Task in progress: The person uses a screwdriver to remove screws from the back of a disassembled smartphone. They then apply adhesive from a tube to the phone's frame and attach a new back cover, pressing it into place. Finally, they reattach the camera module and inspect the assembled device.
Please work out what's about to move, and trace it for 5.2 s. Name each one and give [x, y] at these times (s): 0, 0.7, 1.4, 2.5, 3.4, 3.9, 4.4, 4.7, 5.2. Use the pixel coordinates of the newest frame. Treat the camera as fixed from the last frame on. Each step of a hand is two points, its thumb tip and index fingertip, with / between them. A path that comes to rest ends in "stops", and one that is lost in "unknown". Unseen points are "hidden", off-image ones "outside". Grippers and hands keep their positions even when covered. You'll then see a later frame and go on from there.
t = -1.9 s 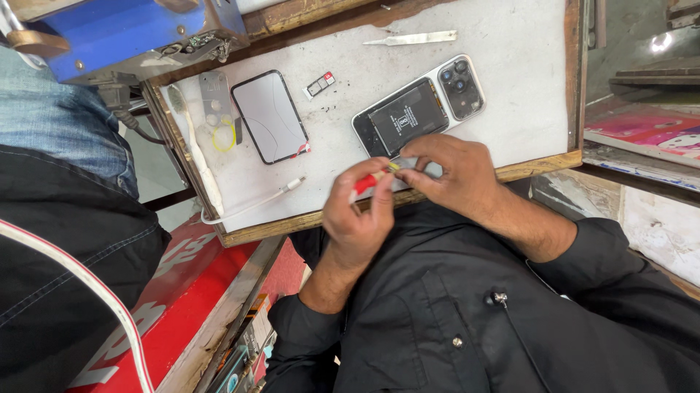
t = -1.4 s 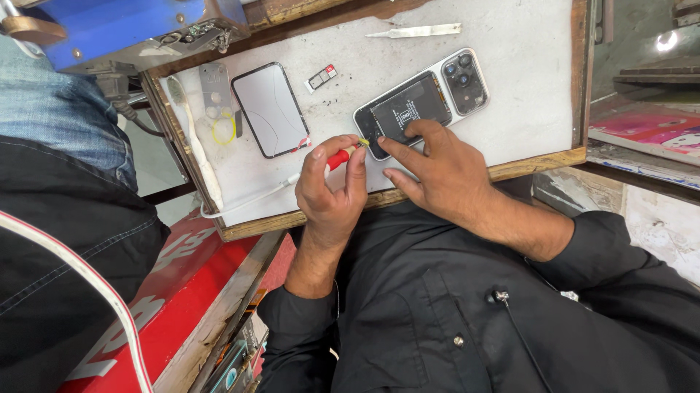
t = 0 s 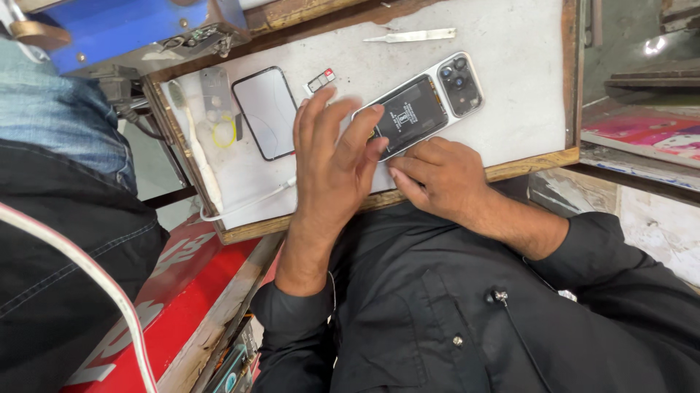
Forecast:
red-handled precision screwdriver: [369, 132] [367, 128] [309, 86] [335, 151] [371, 168] [380, 170] [374, 169] [391, 173] [322, 170]
left hand: [374, 141]/[372, 113] [378, 152]/[386, 125] [321, 84]/[277, 54] [349, 152]/[294, 131] [387, 168]/[349, 154] [391, 169]/[362, 167] [390, 167]/[350, 155] [406, 168]/[382, 168] [340, 160]/[291, 164]
right hand: [395, 172]/[393, 166] [394, 171]/[393, 162] [398, 166]/[392, 157] [402, 152]/[399, 147] [402, 162]/[405, 152] [402, 162]/[408, 151] [406, 162]/[410, 154] [405, 162]/[409, 151] [401, 159]/[382, 116]

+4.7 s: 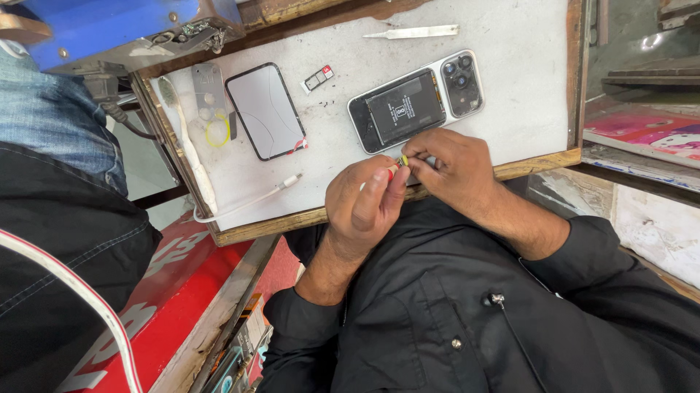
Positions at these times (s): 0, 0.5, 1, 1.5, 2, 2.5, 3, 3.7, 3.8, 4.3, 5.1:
red-handled precision screwdriver: [389, 172] [319, 170] [328, 160] [352, 143] [378, 143] [390, 130] [380, 133] [381, 149] [379, 150] [381, 134] [380, 139]
smartphone with exposed battery: [416, 103] [415, 101] [429, 84] stops
left hand: [405, 168]/[381, 169] [338, 160]/[288, 164] [347, 150]/[301, 152] [369, 136]/[338, 132] [387, 153]/[416, 130] [385, 150]/[413, 127] [382, 145]/[383, 132] [388, 161]/[405, 149] [386, 158]/[407, 145] [381, 149]/[406, 131] [381, 152]/[406, 133]
right hand: [404, 161]/[407, 150] [400, 158]/[381, 114] [407, 135]/[391, 94] [395, 141]/[380, 115] [393, 142]/[381, 115] [392, 139]/[379, 107] [393, 141]/[383, 111] [398, 147]/[385, 114] [399, 146]/[386, 121] [398, 143]/[382, 116] [404, 144]/[389, 122]

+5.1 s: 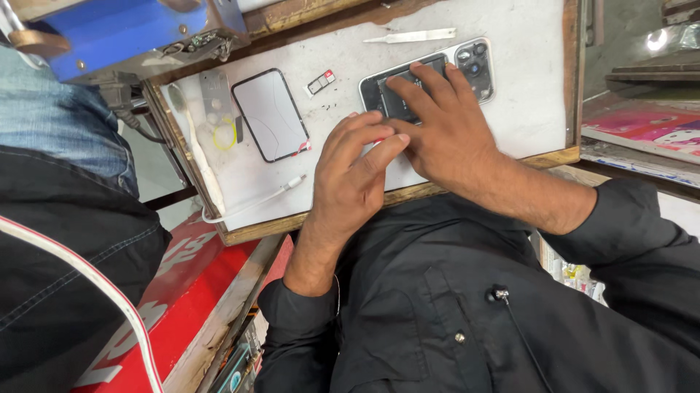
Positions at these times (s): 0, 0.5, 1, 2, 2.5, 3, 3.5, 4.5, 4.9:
red-handled precision screwdriver: [382, 140] [382, 137] [377, 136] [289, 119] [336, 151] [362, 160] [389, 172] [372, 144] [380, 140]
left hand: [383, 153]/[406, 134] [379, 155]/[407, 134] [376, 156]/[400, 135] [299, 116]/[259, 106] [350, 154]/[298, 137] [375, 164]/[331, 141] [401, 171]/[381, 167] [383, 144]/[359, 134] [391, 140]/[373, 129]
right hand: [406, 144]/[391, 123] [407, 138]/[391, 117] [402, 138]/[388, 115] [440, 133]/[423, 138] [408, 157]/[405, 132] [406, 162]/[408, 150] [406, 163]/[408, 152] [440, 140]/[450, 141] [451, 134]/[452, 134]

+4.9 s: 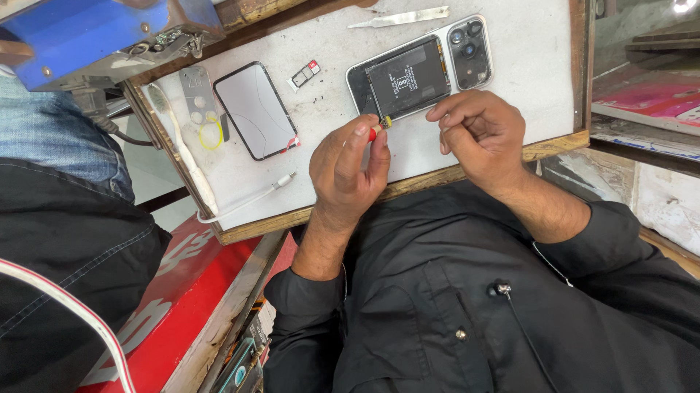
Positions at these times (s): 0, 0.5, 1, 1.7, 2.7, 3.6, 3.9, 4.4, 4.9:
red-handled precision screwdriver: [373, 132] [391, 117] [383, 109] hidden [398, 116] [286, 115] [284, 97] [288, 90] [312, 53]
left hand: [385, 131]/[363, 122] [399, 134]/[415, 108] [391, 123]/[408, 96] [410, 131]/[418, 103] [413, 134]/[421, 108] [311, 107]/[257, 96] [302, 93]/[246, 77] [307, 86]/[253, 68] [330, 56]/[272, 22]
right hand: [451, 121]/[451, 120] [448, 118]/[445, 120] [429, 131]/[415, 128] [423, 167]/[417, 170] [424, 169]/[417, 175] [428, 164]/[413, 170] [421, 166]/[410, 171] [417, 168]/[404, 174] [415, 171]/[403, 176]

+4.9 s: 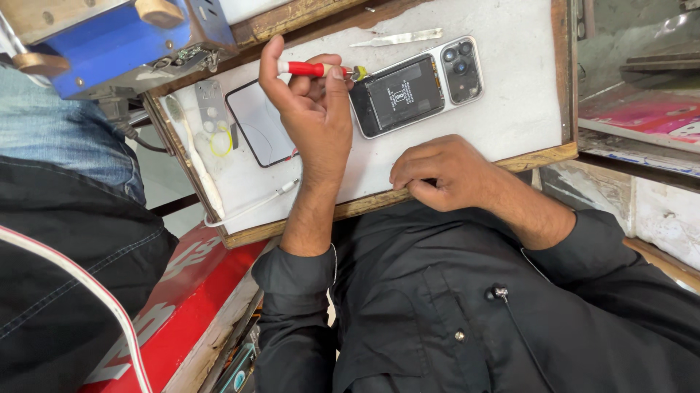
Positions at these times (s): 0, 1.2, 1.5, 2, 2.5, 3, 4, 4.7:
red-handled precision screwdriver: [317, 70] [341, 77] [379, 73] hidden hidden hidden [278, 106] [295, 118]
left hand: [334, 72]/[281, 41] [355, 76]/[326, 47] [382, 86]/[414, 57] [371, 80]/[393, 42] [374, 78]/[382, 38] [379, 74]/[384, 28] [293, 103]/[240, 83] [309, 116]/[253, 93]

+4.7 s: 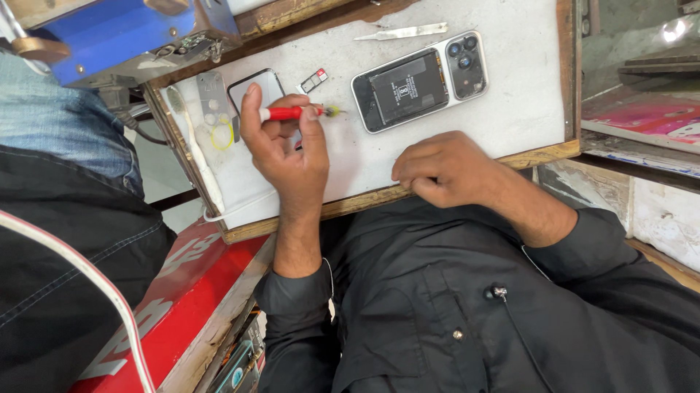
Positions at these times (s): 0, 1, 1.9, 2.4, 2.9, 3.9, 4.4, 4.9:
red-handled precision screwdriver: [296, 112] [401, 91] hidden hidden hidden [368, 192] [368, 155] [399, 123]
smartphone with exposed battery: [419, 82] [419, 82] [419, 82] [419, 82] [419, 82] [399, 108] stops
left hand: [311, 111]/[254, 87] [406, 99]/[385, 57] [449, 111]/[489, 83] [449, 107]/[485, 76] [441, 113]/[477, 78] [374, 192]/[367, 169] [380, 154]/[346, 131] [414, 122]/[393, 97]
right hand: [416, 177]/[405, 181] [410, 193]/[399, 197] [407, 198]/[401, 202] [409, 196]/[401, 200] [504, 111]/[491, 123] [467, 107]/[440, 94] [463, 97]/[448, 91] [461, 103]/[440, 97]

